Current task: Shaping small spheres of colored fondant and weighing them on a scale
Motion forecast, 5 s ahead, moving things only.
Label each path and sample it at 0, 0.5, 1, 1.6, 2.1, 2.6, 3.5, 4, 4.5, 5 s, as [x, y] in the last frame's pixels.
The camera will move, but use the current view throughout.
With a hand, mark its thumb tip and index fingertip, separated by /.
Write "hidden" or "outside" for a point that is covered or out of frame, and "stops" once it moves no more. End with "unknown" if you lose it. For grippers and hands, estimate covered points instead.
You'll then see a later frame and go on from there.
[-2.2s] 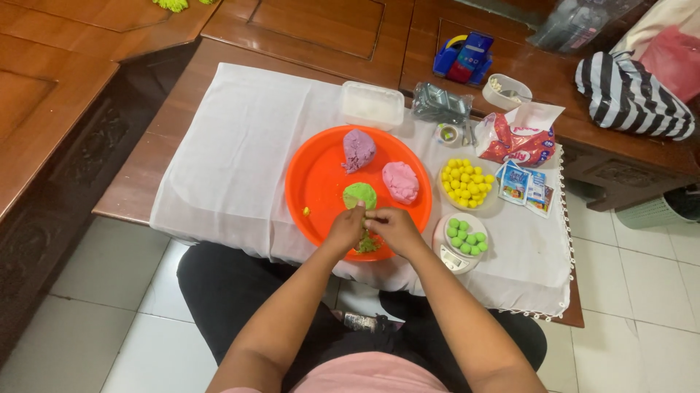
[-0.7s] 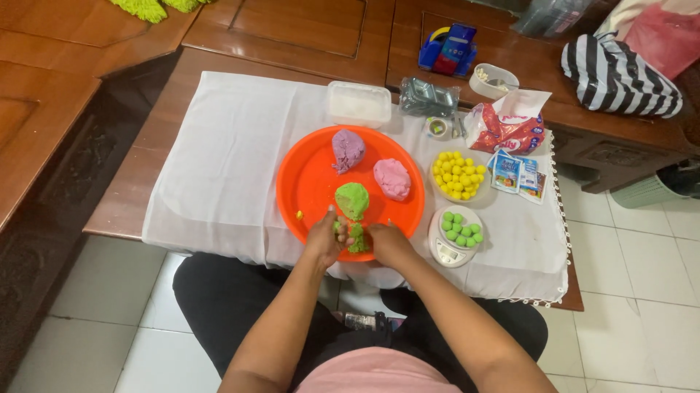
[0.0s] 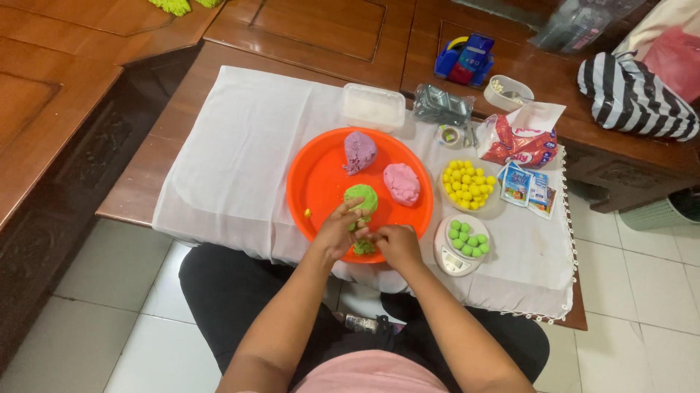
small green fondant ball: [354, 225] [356, 219] [371, 215] [375, 206] stops
left hand: [359, 213]/[361, 199] [353, 198]/[364, 211] [367, 207]/[369, 218] [368, 201]/[371, 214] [372, 205]/[376, 215] [371, 203]/[379, 212] [375, 203]/[378, 214] [371, 194]/[377, 213] [375, 206]/[374, 212] [377, 200]/[376, 208]
right hand: [378, 238]/[376, 239] [383, 217]/[383, 212] [372, 219]/[370, 209] [373, 211]/[375, 198] [375, 212]/[375, 200] [372, 217]/[378, 204] [377, 217]/[380, 205] [374, 213]/[374, 203] [377, 216]/[377, 204] [379, 212]/[382, 198]

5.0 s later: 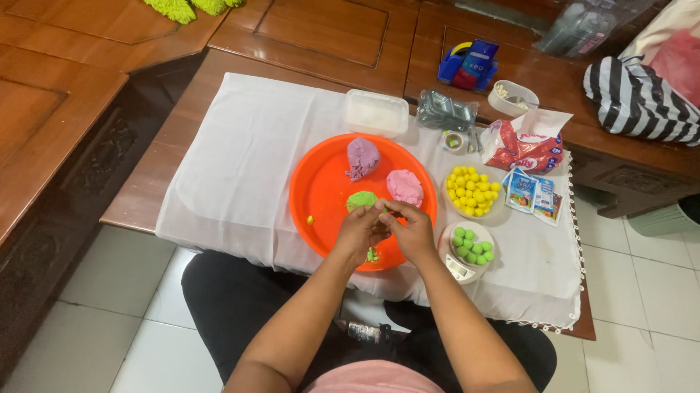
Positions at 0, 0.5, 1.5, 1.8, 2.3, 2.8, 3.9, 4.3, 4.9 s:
small green fondant ball: [380, 214] [379, 212] [375, 213] [376, 207] [379, 213] [375, 213] [397, 214] [485, 230] [480, 234]
left hand: [378, 203]/[377, 212] [376, 209]/[373, 217] [375, 209]/[376, 218] [376, 201]/[379, 213] [373, 198]/[379, 214] [369, 204]/[376, 216] [388, 200]/[395, 219] [360, 206]/[370, 220] [349, 214]/[343, 227]
right hand: [380, 216]/[383, 202] [381, 215]/[382, 207] [376, 217]/[377, 207] [380, 209]/[381, 202] [376, 218]/[380, 201] [374, 215]/[376, 203] [395, 219]/[399, 206] [485, 232]/[488, 223] [490, 223]/[489, 218]

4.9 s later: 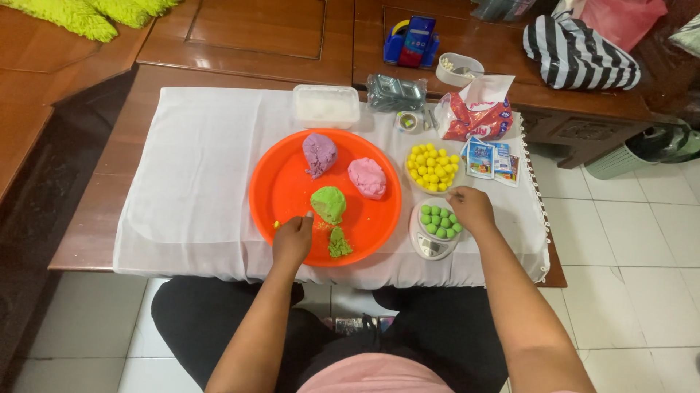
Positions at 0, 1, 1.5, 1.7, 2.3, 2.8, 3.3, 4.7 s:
left hand: [310, 215]/[309, 230] [323, 211]/[338, 222] [331, 216]/[337, 222] [331, 215]/[336, 227] [325, 210]/[336, 221] [334, 208]/[336, 226] [326, 209]/[342, 218] [325, 211]/[335, 230]
right hand: [452, 201]/[450, 196] [342, 227]/[341, 211] [354, 235]/[346, 218] [353, 232]/[351, 230] [348, 231]/[353, 232] [347, 230]/[355, 233] [348, 231]/[352, 231] [350, 227]/[359, 240]

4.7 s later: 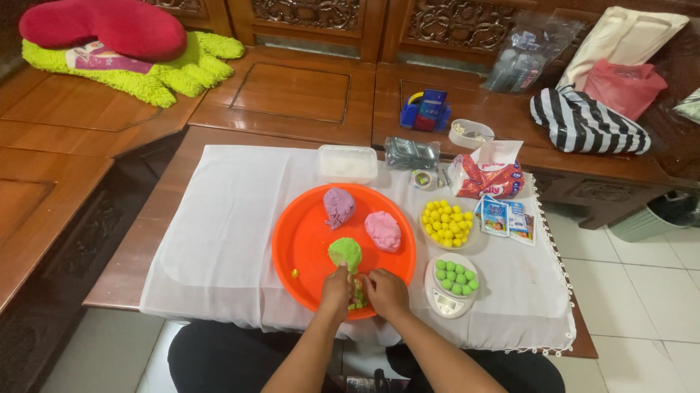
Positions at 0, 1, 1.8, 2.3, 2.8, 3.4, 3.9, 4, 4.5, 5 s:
left hand: [341, 260]/[351, 280] [347, 265]/[352, 260] [358, 270]/[359, 256] [350, 260]/[353, 264] [351, 260]/[359, 269] [348, 256]/[352, 261] [348, 256]/[360, 271] [347, 256]/[360, 271] [334, 259]/[348, 277] [352, 262]/[355, 249]
right hand: [365, 277]/[373, 291] [362, 282]/[369, 287] [362, 284]/[367, 278] [362, 283]/[363, 282] [361, 281]/[365, 281] [373, 263]/[370, 259] [357, 287]/[355, 267] [357, 287]/[353, 269] [364, 275]/[361, 273] [362, 290]/[359, 279]

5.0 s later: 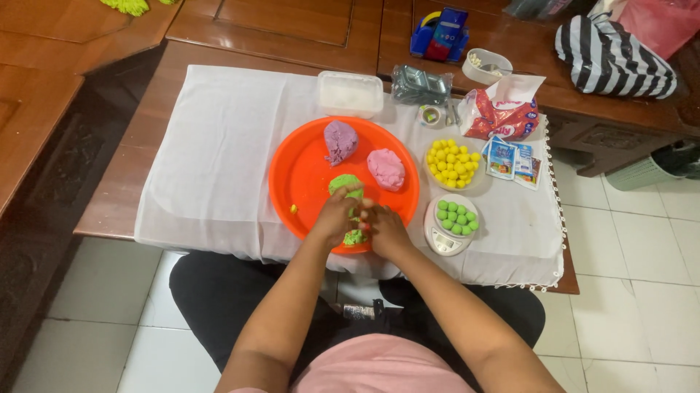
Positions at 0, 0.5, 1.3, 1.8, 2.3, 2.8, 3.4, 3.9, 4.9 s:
small green fondant ball: [352, 212] [355, 206] [363, 212] [351, 216] [348, 205] [362, 204] [369, 196] [368, 191] [368, 190]
left hand: [358, 198]/[361, 185] [353, 193]/[360, 192] [361, 193]/[372, 215] [353, 202]/[359, 187] [347, 190]/[348, 192] [354, 184]/[370, 196] [363, 190]/[370, 199] [356, 188]/[357, 194] [365, 182]/[370, 197]
right hand: [367, 226]/[363, 216] [373, 222]/[374, 218] [368, 214]/[365, 209] [373, 219]/[367, 219] [371, 211]/[370, 208] [361, 211]/[359, 198] [366, 200]/[366, 189] [371, 198]/[369, 184] [369, 196]/[371, 184]

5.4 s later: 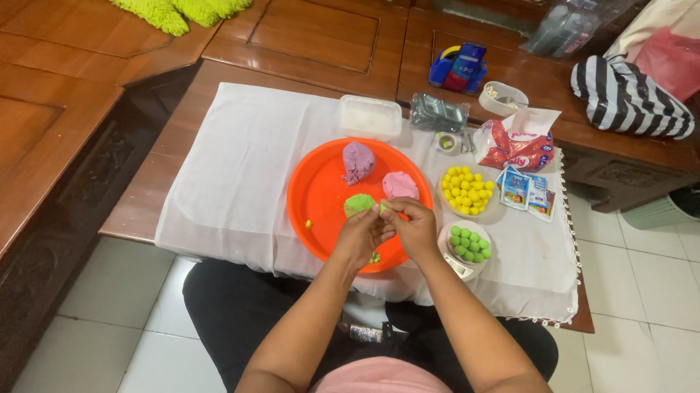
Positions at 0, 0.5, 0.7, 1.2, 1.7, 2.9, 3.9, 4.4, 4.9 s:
small green fondant ball: [382, 207] [375, 206] [377, 209] [376, 214] [374, 208] [378, 210] [450, 203] [484, 229] [483, 237]
left hand: [378, 203]/[385, 214] [375, 200]/[382, 210] [368, 197]/[379, 210] [373, 207]/[377, 215] [361, 194]/[376, 208] [371, 203]/[370, 211] [372, 208]/[371, 215] [365, 221]/[363, 224] [360, 220]/[361, 226]
right hand: [382, 211]/[385, 203] [380, 208]/[380, 199] [378, 212]/[380, 194] [379, 216]/[379, 204] [374, 215]/[377, 197] [375, 218]/[376, 202] [446, 208]/[455, 192] [483, 229]/[485, 222] [484, 225]/[485, 222]

